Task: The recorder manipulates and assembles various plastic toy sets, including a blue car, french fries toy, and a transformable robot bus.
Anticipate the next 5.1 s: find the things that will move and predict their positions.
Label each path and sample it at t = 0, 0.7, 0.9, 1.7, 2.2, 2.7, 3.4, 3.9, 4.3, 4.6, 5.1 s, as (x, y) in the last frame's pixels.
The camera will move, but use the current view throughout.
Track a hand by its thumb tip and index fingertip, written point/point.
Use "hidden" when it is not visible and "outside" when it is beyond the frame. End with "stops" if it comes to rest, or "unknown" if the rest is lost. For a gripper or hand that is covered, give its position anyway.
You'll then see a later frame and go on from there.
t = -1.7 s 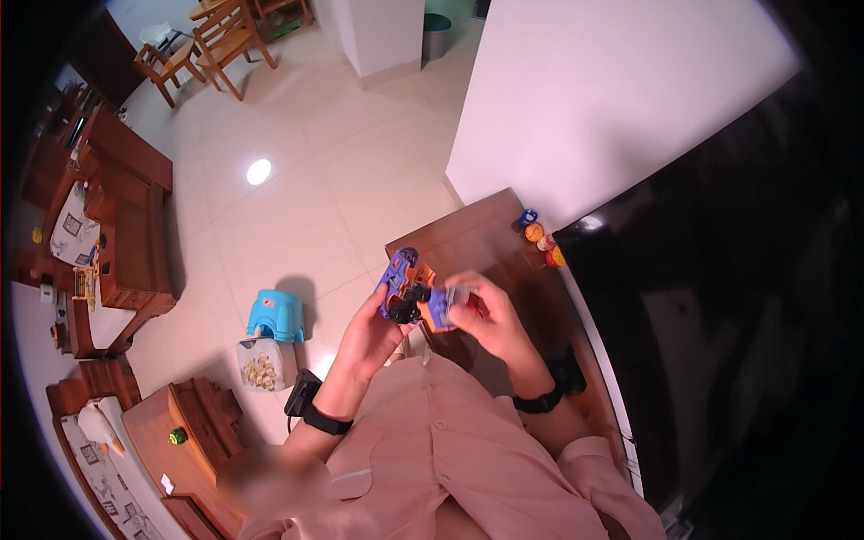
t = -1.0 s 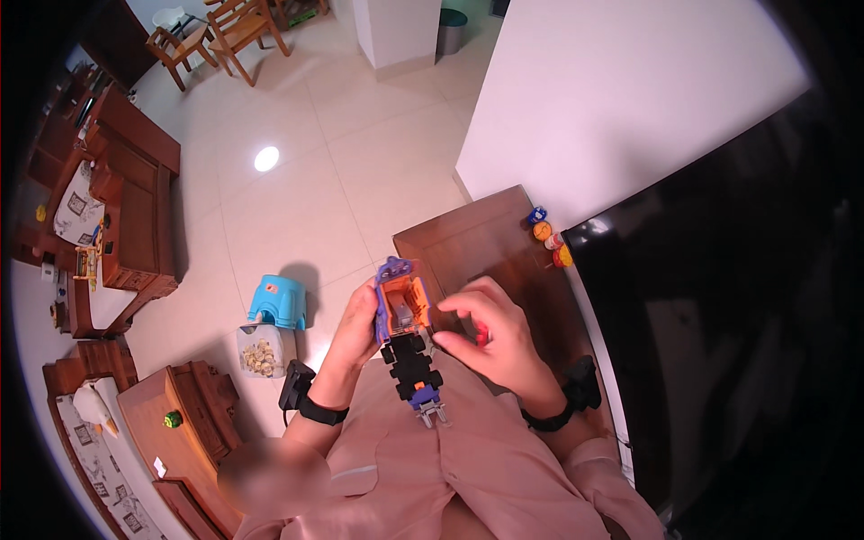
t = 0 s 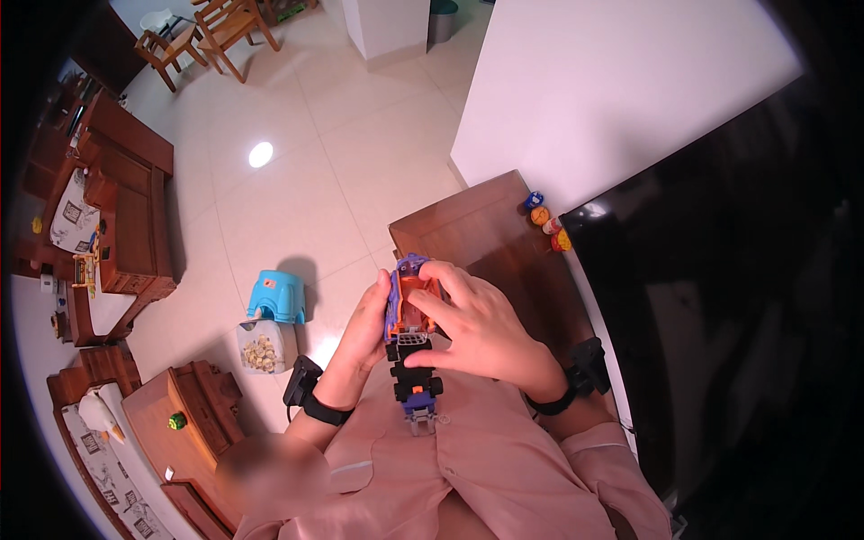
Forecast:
purple and orange transforming toy truck: (410, 337) (405, 332) (405, 327) (414, 320) (419, 328) (425, 328) (422, 327) (402, 324) (374, 278) (387, 268) (395, 259)
red gear-shaped toy piece: hidden hidden hidden (484, 259) (497, 296) hidden hidden hidden hidden (441, 302) (457, 326)
left hand: (376, 269)/(422, 275) (377, 267)/(415, 269) (383, 269)/(411, 255) (396, 332)/(424, 252) (407, 354)/(437, 266) (423, 350)/(437, 265) (415, 309)/(441, 277) (392, 264)/(440, 273) (335, 226)/(379, 224) (347, 233)/(391, 231) (339, 238)/(369, 224)
right hand: (414, 345)/(416, 297) (417, 322)/(421, 298) (431, 303)/(428, 271) (444, 264)/(438, 242) (441, 302)/(442, 251) (476, 372)/(430, 282) (434, 341)/(431, 298) (430, 292)/(429, 277) (406, 340)/(395, 282) (407, 313)/(413, 267) (442, 300)/(432, 257)

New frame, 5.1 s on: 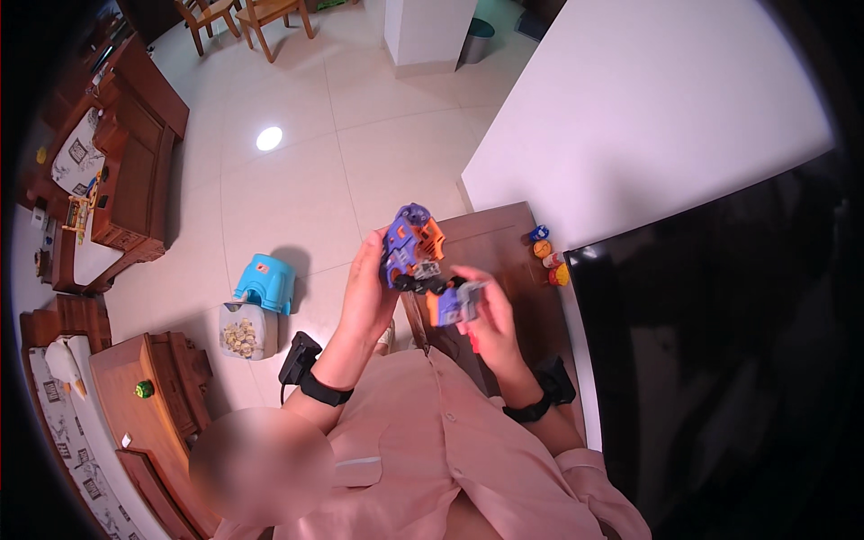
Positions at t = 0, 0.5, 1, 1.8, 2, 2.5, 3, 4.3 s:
purple and orange transforming toy truck: (421, 265) (430, 261) (428, 264) (427, 271) (424, 270) (427, 284) (426, 277) (484, 255)
red gear-shaped toy piece: (473, 337) (485, 327) (474, 337) (469, 330) (475, 326) (498, 318) (471, 337) (530, 303)
left hand: (369, 233)/(399, 226) (404, 242)/(404, 215) (409, 231)/(417, 217) (421, 261)/(428, 228) (418, 275)/(415, 221) (436, 303)/(414, 214) (408, 237)/(388, 224) (421, 287)/(426, 259)
right hand: (462, 310)/(458, 268) (482, 275)/(471, 260) (465, 293)/(446, 275) (451, 286)/(432, 299) (463, 282)/(441, 283) (467, 268)/(452, 245) (452, 289)/(454, 248) (523, 252)/(524, 226)

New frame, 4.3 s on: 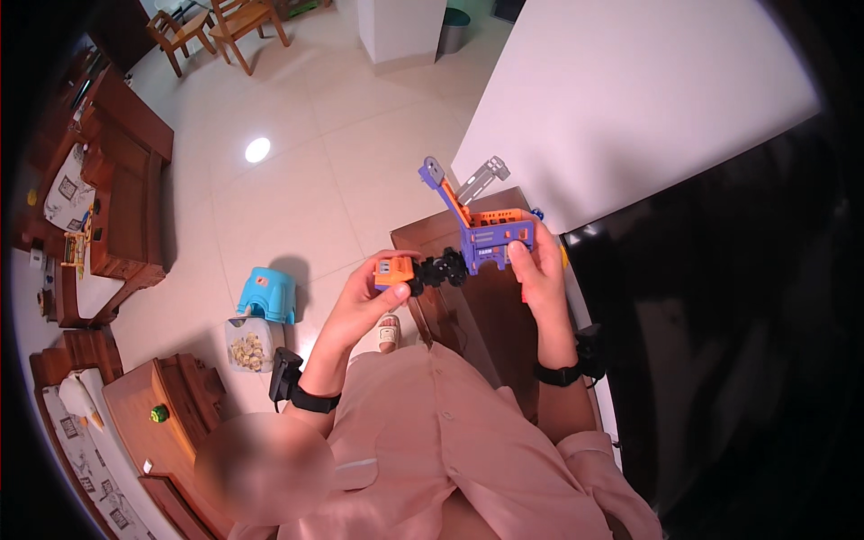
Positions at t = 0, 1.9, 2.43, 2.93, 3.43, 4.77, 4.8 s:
purple and orange transforming toy truck: (473, 248) (427, 252) (438, 255) (452, 250) (398, 279) (403, 285) (403, 285)
red gear-shaped toy piece: (525, 293) (491, 291) (483, 304) (475, 316) (475, 358) hidden hidden
left hand: (411, 288)/(414, 258) (354, 239)/(362, 226) (386, 250)/(386, 227) (368, 243)/(379, 222) (379, 246)/(373, 217) (349, 229)/(364, 211) (352, 230)/(362, 210)
right hand: (512, 241)/(512, 214) (460, 275)/(468, 255) (473, 271)/(473, 269) (486, 258)/(475, 264) (444, 312)/(426, 329) (437, 307)/(426, 269) (436, 308)/(423, 271)

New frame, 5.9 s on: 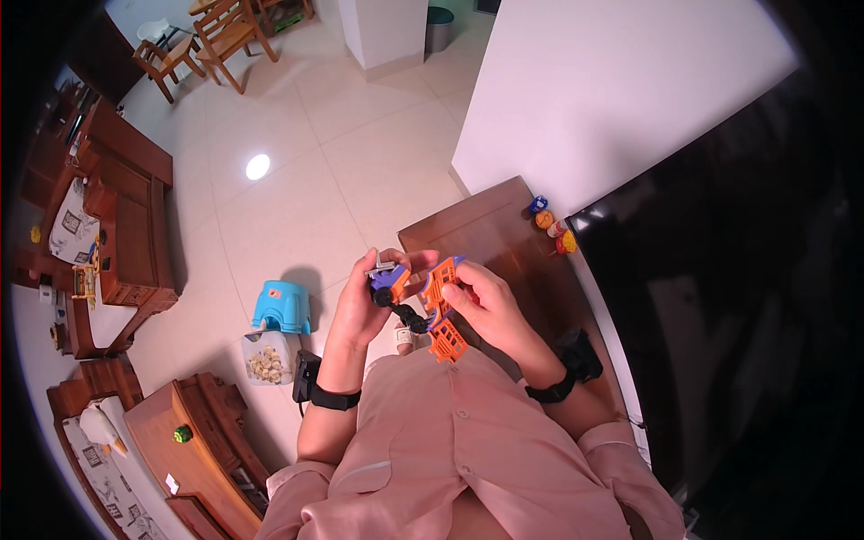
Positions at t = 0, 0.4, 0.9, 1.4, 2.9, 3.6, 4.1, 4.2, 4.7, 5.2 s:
purple and orange transforming toy truck: (431, 308) (437, 290) (443, 276) (436, 281) (448, 301) (445, 316) (434, 282) (438, 290) (450, 318) (454, 315)
red gear-shaped toy piece: hidden hidden (501, 303) (500, 308) (505, 315) (508, 302) (510, 290) (510, 288) hidden hidden
left hand: (371, 246)/(407, 267) (354, 247)/(411, 252) (399, 260)/(404, 260) (401, 300)/(398, 263) (412, 319)/(436, 250) (419, 324)/(439, 288) (387, 278)/(411, 258) (395, 283)/(412, 258) (431, 329)/(440, 284) (406, 277)/(440, 279)
right hand: (444, 288)/(454, 285) (456, 275)/(465, 267) (472, 245)/(474, 259) (477, 250)/(466, 245) (469, 266)/(463, 265) (468, 275)/(456, 295) (478, 291)/(477, 238) (479, 303)/(471, 233) (498, 340)/(449, 270) (481, 358)/(447, 291)

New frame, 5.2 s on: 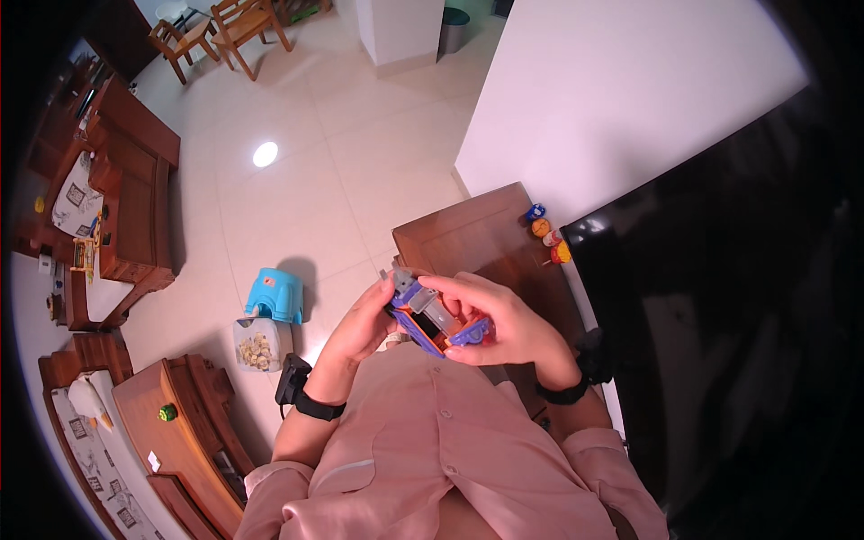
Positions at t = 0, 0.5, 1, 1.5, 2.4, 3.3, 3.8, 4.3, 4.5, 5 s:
purple and orange transforming toy truck: (431, 316) (417, 331) (408, 320) (407, 328) (409, 315) (408, 305) (395, 306) (396, 303) (389, 295) (388, 272)
red gear-shaped toy piece: hidden hidden hidden (443, 352) hidden hidden hidden hidden hidden (472, 358)
left hand: (387, 275)/(423, 279) (381, 285)/(415, 293) (364, 270)/(402, 278) (365, 257)/(404, 274) (374, 262)/(412, 275) (371, 271)/(395, 272) (331, 250)/(369, 253) (332, 246)/(374, 250) (320, 247)/(363, 245) (320, 238)/(357, 225)
right hand: (453, 361)/(425, 292) (415, 361)/(413, 319) (406, 355)/(410, 304) (409, 393)/(413, 326) (410, 356)/(421, 309) (431, 323)/(430, 304) (439, 354)/(419, 287) (444, 358)/(421, 288) (450, 353)/(429, 277) (437, 323)/(432, 281)

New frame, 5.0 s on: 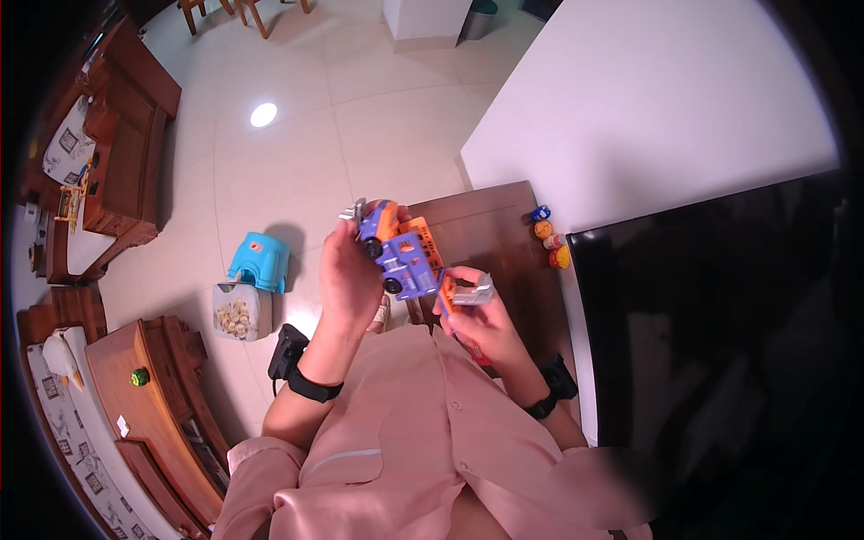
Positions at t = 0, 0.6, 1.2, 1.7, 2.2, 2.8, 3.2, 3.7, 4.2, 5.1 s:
purple and orange transforming toy truck: (406, 259) (426, 249) (432, 252) (439, 263) (455, 272) (458, 267) (463, 262) (442, 254) (450, 279) (466, 296)
red gear-shaped toy piece: (481, 358) (473, 357) (462, 337) (473, 352) (467, 362) (485, 348) (478, 345) (488, 355) (507, 332) hidden
left hand: (337, 214)/(378, 205) (388, 229)/(363, 200) (391, 241)/(358, 212) (397, 250)/(380, 199) (431, 262)/(409, 205) (420, 259)/(391, 203) (422, 273)/(410, 233) (435, 286)/(424, 223) (442, 318)/(416, 206) (457, 302)/(444, 267)
right hand: (450, 318)/(448, 274) (506, 287)/(452, 285) (510, 304)/(448, 273) (506, 298)/(444, 285) (533, 320)/(434, 298) (489, 316)/(450, 261) (502, 273)/(462, 256) (469, 296)/(443, 284) (555, 273)/(470, 234) (464, 323)/(465, 279)

